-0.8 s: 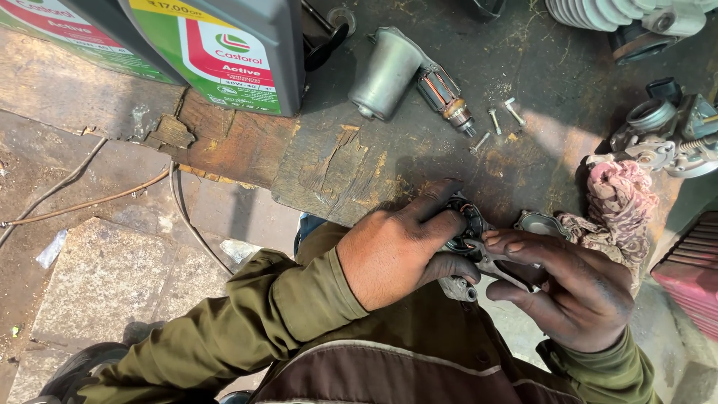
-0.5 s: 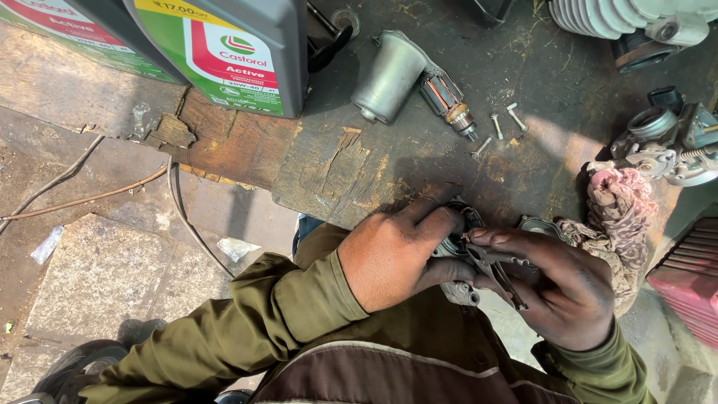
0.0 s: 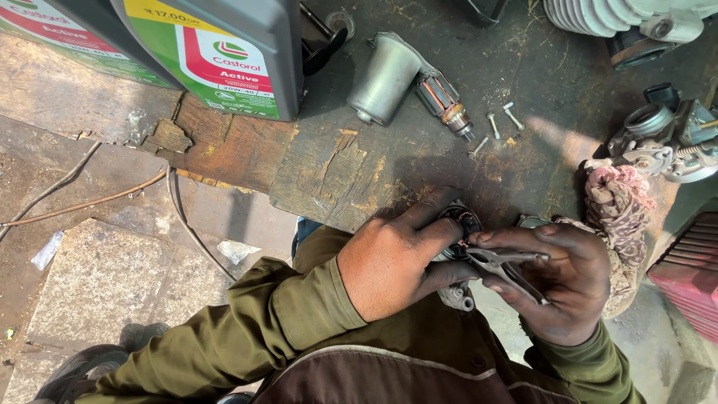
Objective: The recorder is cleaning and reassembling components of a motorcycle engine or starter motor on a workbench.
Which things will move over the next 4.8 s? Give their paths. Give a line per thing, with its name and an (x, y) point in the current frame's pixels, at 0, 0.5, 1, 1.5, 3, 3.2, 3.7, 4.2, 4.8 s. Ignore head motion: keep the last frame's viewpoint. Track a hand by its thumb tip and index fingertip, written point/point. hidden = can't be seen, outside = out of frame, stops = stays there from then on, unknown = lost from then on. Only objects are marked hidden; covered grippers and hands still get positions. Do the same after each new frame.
metal spring clamp: (501, 264) (505, 254) (600, 203) (520, 158) stops
left hand: (466, 280)/(460, 234) (469, 276)/(460, 233) (471, 281)/(464, 238) (473, 281)/(470, 235) (456, 282)/(446, 238) (456, 285)/(454, 244) (458, 291)/(463, 249) (458, 289)/(455, 250) (453, 282)/(452, 245)
right hand: (493, 280)/(539, 229) (505, 270)/(558, 222) (600, 207)/(648, 194) (487, 265)/(490, 236) (464, 272)/(467, 249) (465, 273)/(468, 251) (469, 280)/(471, 260) (462, 305)/(470, 259) (468, 269)/(472, 253)

